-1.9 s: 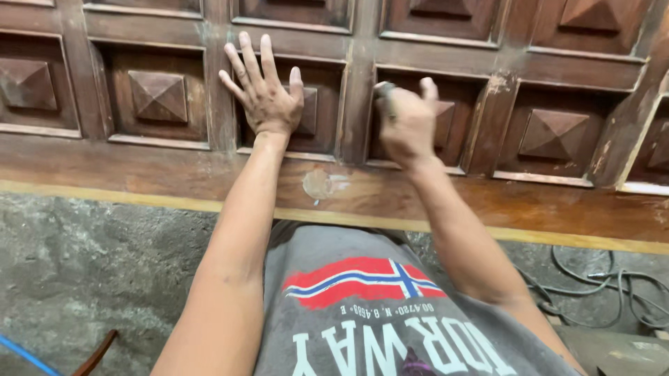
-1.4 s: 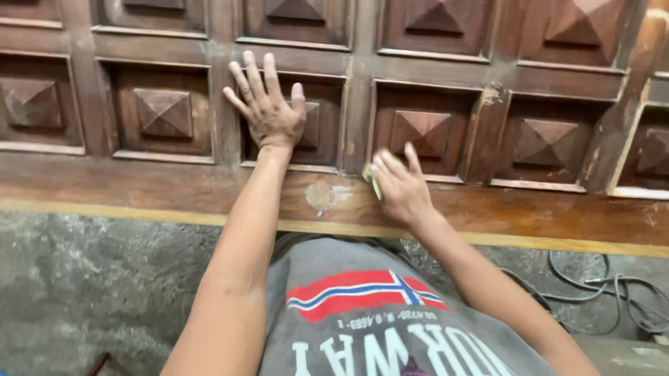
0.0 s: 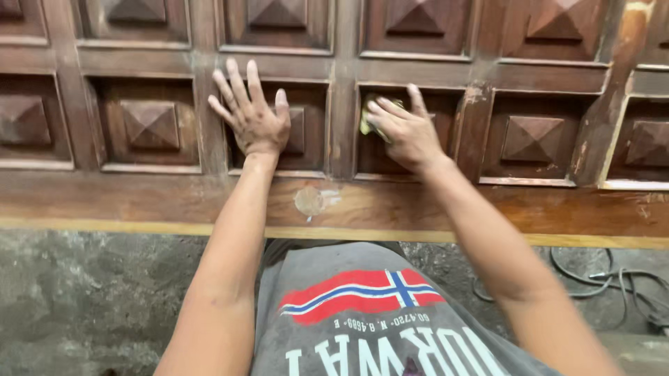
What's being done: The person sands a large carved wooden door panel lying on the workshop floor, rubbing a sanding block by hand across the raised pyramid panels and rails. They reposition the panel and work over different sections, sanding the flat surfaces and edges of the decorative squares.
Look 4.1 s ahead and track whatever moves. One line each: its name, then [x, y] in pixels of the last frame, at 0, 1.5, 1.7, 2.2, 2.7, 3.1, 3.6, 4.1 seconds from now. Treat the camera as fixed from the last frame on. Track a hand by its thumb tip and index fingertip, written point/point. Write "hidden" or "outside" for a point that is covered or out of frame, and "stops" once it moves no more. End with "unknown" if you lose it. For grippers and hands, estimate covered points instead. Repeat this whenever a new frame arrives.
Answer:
folded sandpaper piece, yellow and dark grey: [372, 119] [430, 181] [369, 180] [335, 195] [359, 202] hidden hidden hidden
left hand: [282, 98]/[251, 68] [284, 91]/[251, 62] [286, 84]/[254, 52] [289, 85]/[252, 54] [337, 188]/[328, 164] [386, 178]/[378, 144] [394, 159]/[377, 127] [388, 160]/[373, 127]
right hand: [397, 121]/[381, 112] [438, 171]/[436, 154] [381, 187]/[375, 165] [351, 206]/[350, 187] [385, 204]/[382, 186] [487, 196]/[493, 182] [521, 202]/[526, 189] [607, 211]/[587, 210]

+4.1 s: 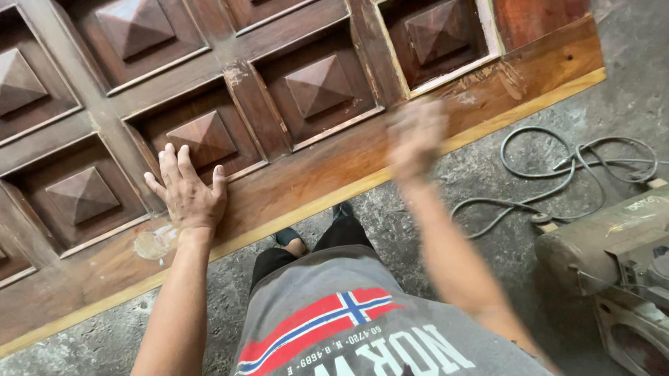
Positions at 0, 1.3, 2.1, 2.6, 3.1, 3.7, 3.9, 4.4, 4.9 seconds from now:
folded sandpaper piece, yellow and dark grey: hidden [339, 158] [292, 140] [256, 118] [285, 194] [146, 240] [160, 236] [44, 272] outside
left hand: [220, 169]/[184, 147] [218, 168]/[181, 146] [216, 163]/[181, 144] [227, 157]/[189, 140] [249, 221]/[220, 195] [158, 245]/[137, 235] [192, 218]/[163, 210] [50, 262]/[26, 258] outside
right hand: [418, 118]/[402, 126] [359, 157]/[342, 137] [306, 155]/[293, 135] [245, 109]/[238, 87] [292, 204]/[282, 199] [226, 82]/[227, 75] [198, 33]/outside [201, 45]/outside [214, 49]/outside

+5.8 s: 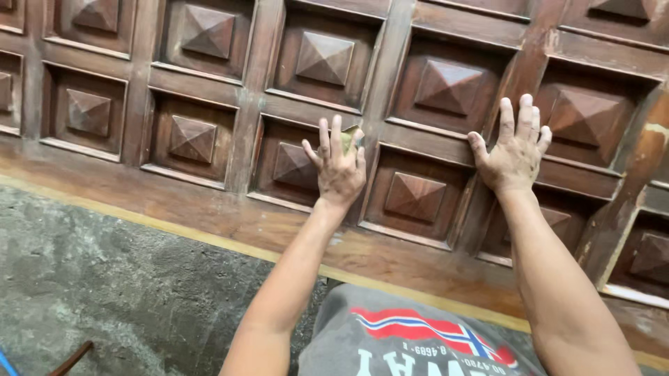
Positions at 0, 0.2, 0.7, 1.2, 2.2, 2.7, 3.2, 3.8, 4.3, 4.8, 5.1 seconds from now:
folded sandpaper piece, yellow and dark grey: [347, 139] [349, 137] [357, 114] [355, 122] hidden hidden hidden [386, 274] [474, 272] [592, 186] [459, 172]
left hand: [364, 145]/[360, 125] [364, 143]/[360, 124] [368, 139]/[363, 120] [381, 119]/[379, 97] [398, 48]/[399, 19] outside [378, 144]/[380, 118] [379, 263]/[384, 263] [457, 276]/[461, 266] [384, 145]/[361, 117] [386, 138]/[355, 107]
right hand: [470, 135]/[509, 100] [470, 135]/[506, 102] [470, 130]/[508, 94] [470, 130]/[506, 93] [468, 140]/[505, 103] [469, 145]/[508, 107] [466, 131]/[503, 95] [418, 239]/[424, 218] [483, 282]/[469, 262] [587, 186]/[594, 170] [452, 198]/[454, 174]

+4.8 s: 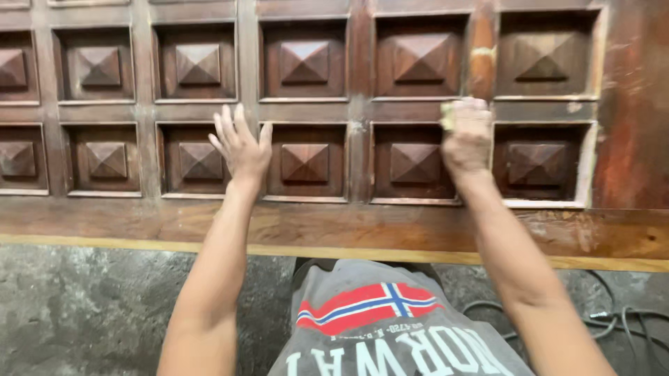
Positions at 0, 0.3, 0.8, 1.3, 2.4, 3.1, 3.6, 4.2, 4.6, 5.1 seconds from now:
folded sandpaper piece, yellow and dark grey: [452, 116] [348, 135] [368, 127] [372, 158] [391, 129] [396, 117] [378, 135] [364, 130] [374, 130] [365, 188]
left hand: [272, 126]/[243, 106] [278, 121]/[245, 101] [285, 124]/[249, 102] [298, 124]/[257, 100] [301, 122]/[258, 99] [299, 122]/[256, 98] [298, 121]/[254, 99] [301, 119]/[258, 98] stops
right hand: [446, 117]/[449, 101] [350, 160]/[345, 138] [360, 137]/[365, 119] [361, 151]/[366, 134] [379, 142]/[386, 127] [384, 141]/[388, 124] [388, 135]/[384, 122] [368, 163]/[358, 154] [374, 155]/[368, 154] [367, 193]/[358, 183]

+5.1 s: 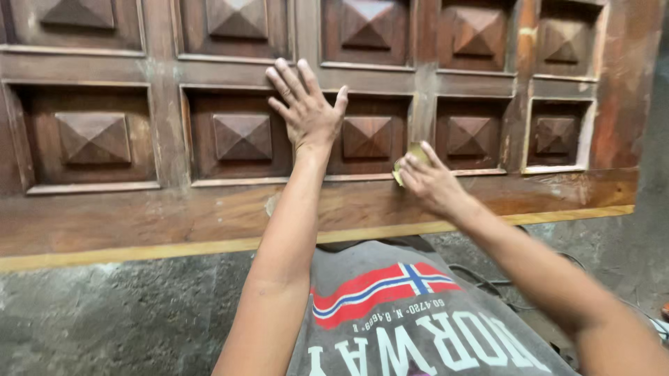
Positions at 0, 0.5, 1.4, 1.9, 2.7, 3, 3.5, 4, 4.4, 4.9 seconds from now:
folded sandpaper piece, yellow and dark grey: [411, 163] [415, 211] [459, 219] [436, 217] [388, 117] [384, 120] [383, 163] [339, 135] [339, 120] [356, 121]
left hand: [345, 88]/[297, 59] [394, 206]/[410, 186] [455, 214]/[460, 201] [433, 216]/[434, 190] [400, 133]/[397, 114] [401, 137]/[395, 118] [365, 153]/[368, 135] [353, 137]/[354, 116] [353, 138]/[354, 118] [351, 133]/[369, 121]
right hand: [412, 168]/[403, 158] [438, 200]/[445, 189] [492, 216]/[495, 219] [455, 211]/[452, 208] [473, 166]/[486, 147] stops

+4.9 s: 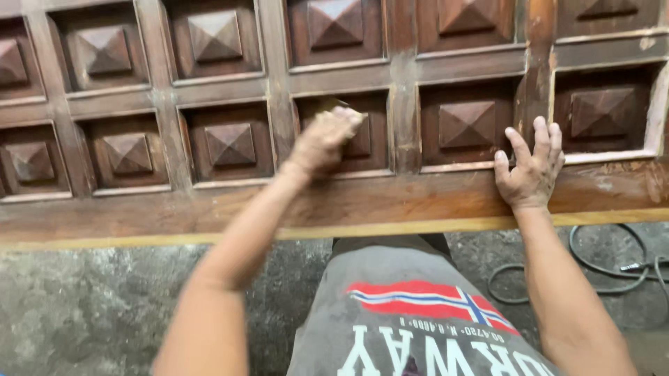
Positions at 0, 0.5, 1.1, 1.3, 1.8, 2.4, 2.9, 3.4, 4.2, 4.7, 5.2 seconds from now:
folded sandpaper piece, yellow and dark grey: [348, 118] [376, 151] [371, 195] [366, 211] [372, 208] [371, 200] [350, 118] [369, 166] [360, 173] [323, 133] [303, 93]
left hand: [345, 131]/[362, 117] [379, 159]/[384, 149] [352, 195]/[351, 190] [347, 183]/[360, 198] [352, 190]/[362, 192] [349, 191]/[355, 187] [281, 159]/[272, 152] [279, 123]/[245, 120] [282, 130]/[248, 129] stops
right hand: [498, 155]/[508, 135] [501, 156]/[511, 135] [373, 198]/[381, 174] [374, 205]/[381, 188] [379, 206]/[383, 195] [376, 192]/[379, 183] [340, 120]/[350, 120] [369, 166]/[349, 162] [369, 172]/[347, 166] [347, 128]/[319, 122] [315, 99]/[295, 88]

